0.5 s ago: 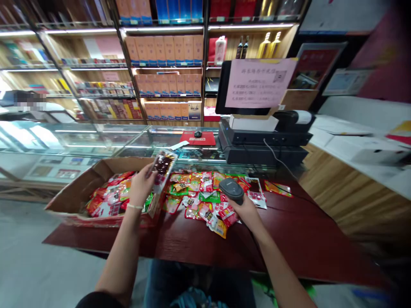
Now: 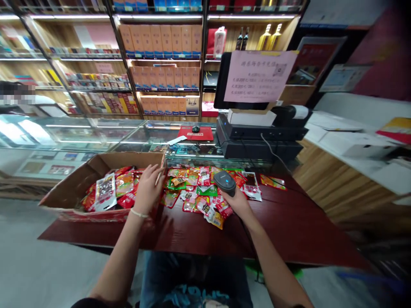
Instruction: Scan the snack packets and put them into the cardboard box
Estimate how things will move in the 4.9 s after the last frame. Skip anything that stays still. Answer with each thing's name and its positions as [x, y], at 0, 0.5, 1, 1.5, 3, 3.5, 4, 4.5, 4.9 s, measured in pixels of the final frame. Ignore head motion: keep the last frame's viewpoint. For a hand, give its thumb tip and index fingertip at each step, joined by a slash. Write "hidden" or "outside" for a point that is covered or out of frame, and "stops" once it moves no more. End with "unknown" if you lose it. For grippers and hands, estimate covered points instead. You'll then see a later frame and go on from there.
gray barcode scanner: [244, 194] [260, 205] [267, 223] [232, 214] [235, 209] [238, 211] [225, 214] [217, 215] [221, 214]
red snack packet with white label: [223, 206] [232, 204] [231, 205] [203, 189] [115, 178] stops
small pale snack packet: hidden hidden hidden hidden [203, 212] [206, 197] [195, 191] stops
left hand: [163, 177]/[165, 170] [228, 210]/[229, 201] [222, 209]/[223, 207] [198, 199]/[197, 194] [194, 207]/[199, 201] [203, 204]/[207, 199] [197, 200]/[196, 190] [197, 202]/[197, 188] [194, 196]/[194, 185]

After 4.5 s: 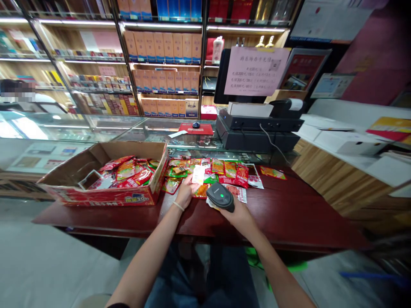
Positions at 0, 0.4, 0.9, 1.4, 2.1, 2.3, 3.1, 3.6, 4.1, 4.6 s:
gray barcode scanner: [220, 197] [224, 194] [223, 188] [239, 193] [246, 196] [233, 197] [228, 198] [209, 177] [206, 176] [221, 181]
small yellow and white snack packet: [212, 204] [212, 204] [212, 204] [212, 204] [208, 183] [201, 182] [200, 181] [143, 152] hidden hidden
left hand: [200, 185]/[199, 173] [197, 178]/[196, 169] [137, 165]/[138, 155] [208, 196]/[212, 190] [211, 187]/[210, 186] [204, 183]/[203, 179] [204, 182]/[203, 179] [141, 156]/[144, 149] [142, 163]/[146, 158] [192, 186]/[194, 180]
right hand: [219, 208]/[219, 193] [221, 204]/[223, 189] [219, 199]/[221, 187] [235, 204]/[236, 194] [242, 206]/[243, 196] [233, 208]/[234, 195] [227, 209]/[228, 194] [205, 189]/[208, 177] [201, 186]/[204, 178] [217, 190]/[219, 181]

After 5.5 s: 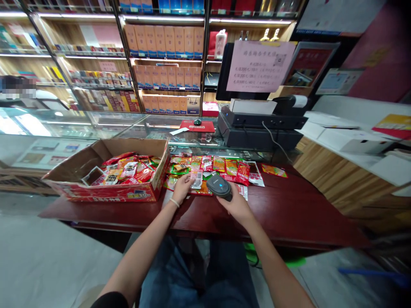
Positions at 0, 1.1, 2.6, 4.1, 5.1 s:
gray barcode scanner: [220, 187] [215, 176] [234, 186] [214, 173] [262, 177]
small pink and white snack packet: [196, 179] [128, 152] hidden hidden hidden
orange snack packet with green edge: hidden hidden [207, 186] [146, 146] hidden
left hand: [197, 179]/[196, 175] [124, 159]/[124, 148] [199, 185]/[202, 179] [139, 158]/[144, 147] [229, 172]/[233, 166]
right hand: [219, 196]/[221, 184] [212, 186]/[214, 176] [231, 195]/[232, 188] [211, 185]/[213, 173] [259, 185]/[259, 177]

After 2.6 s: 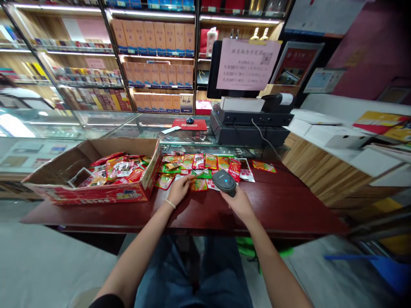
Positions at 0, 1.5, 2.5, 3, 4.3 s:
gray barcode scanner: [224, 182] [204, 171] [251, 173] [269, 179] [237, 180]
orange snack packet with green edge: [198, 184] [134, 146] hidden hidden hidden
bright red snack packet: [234, 167] [234, 167] [234, 167] [237, 165] [205, 162]
left hand: [191, 183]/[194, 178] [127, 157]/[132, 146] [220, 170]/[224, 163] [234, 180]/[241, 173] [197, 163]/[197, 164]
right hand: [222, 191]/[223, 184] [201, 182]/[204, 170] [248, 181]/[248, 173] [267, 187]/[267, 182] [235, 189]/[236, 179]

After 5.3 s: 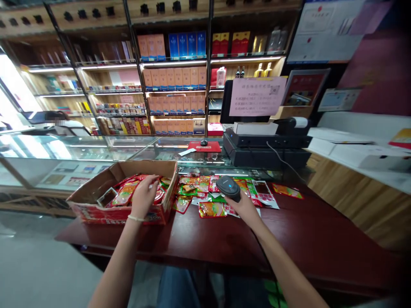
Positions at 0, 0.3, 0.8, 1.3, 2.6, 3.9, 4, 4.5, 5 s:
gray barcode scanner: [229, 187] [238, 177] [247, 177] [248, 177] [240, 183] [245, 180] [245, 178] [243, 181] [235, 187]
small orange and white snack packet: hidden hidden [208, 177] [209, 179] [204, 170] hidden hidden hidden hidden
left hand: [158, 182]/[160, 178] [187, 180]/[190, 176] [217, 188]/[216, 178] [215, 184]/[217, 182] [203, 173]/[200, 169] [208, 186]/[208, 178] [207, 189]/[207, 181] [202, 186]/[207, 181] [201, 183]/[207, 177]
right hand: [225, 197]/[227, 192] [233, 186]/[237, 186] [243, 185]/[246, 186] [244, 184]/[248, 187] [236, 190]/[239, 189] [240, 185]/[244, 190] [240, 185]/[244, 190] [239, 187]/[243, 193] [233, 196]/[235, 191]

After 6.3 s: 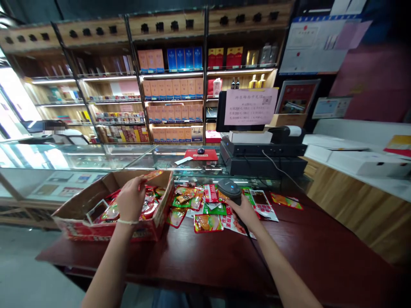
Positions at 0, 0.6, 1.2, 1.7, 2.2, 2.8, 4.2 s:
gray barcode scanner: [230, 190] [234, 189] [246, 188] [244, 191] [233, 199] [240, 188] [256, 187]
orange snack packet: [153, 175] [138, 197] stops
red and white snack packet: [211, 193] [211, 193] [211, 191] [209, 190] [210, 190] [197, 167] hidden
left hand: [146, 186]/[148, 180] [193, 192]/[195, 185] [214, 197]/[206, 196] [204, 193]/[201, 194] [204, 195]/[200, 195] [188, 176]/[188, 169] [220, 197]/[223, 191]
right hand: [225, 200]/[230, 198] [230, 198]/[235, 198] [241, 195]/[246, 200] [238, 199]/[243, 198] [231, 207]/[232, 202] [234, 197]/[240, 198] [249, 194]/[253, 198]

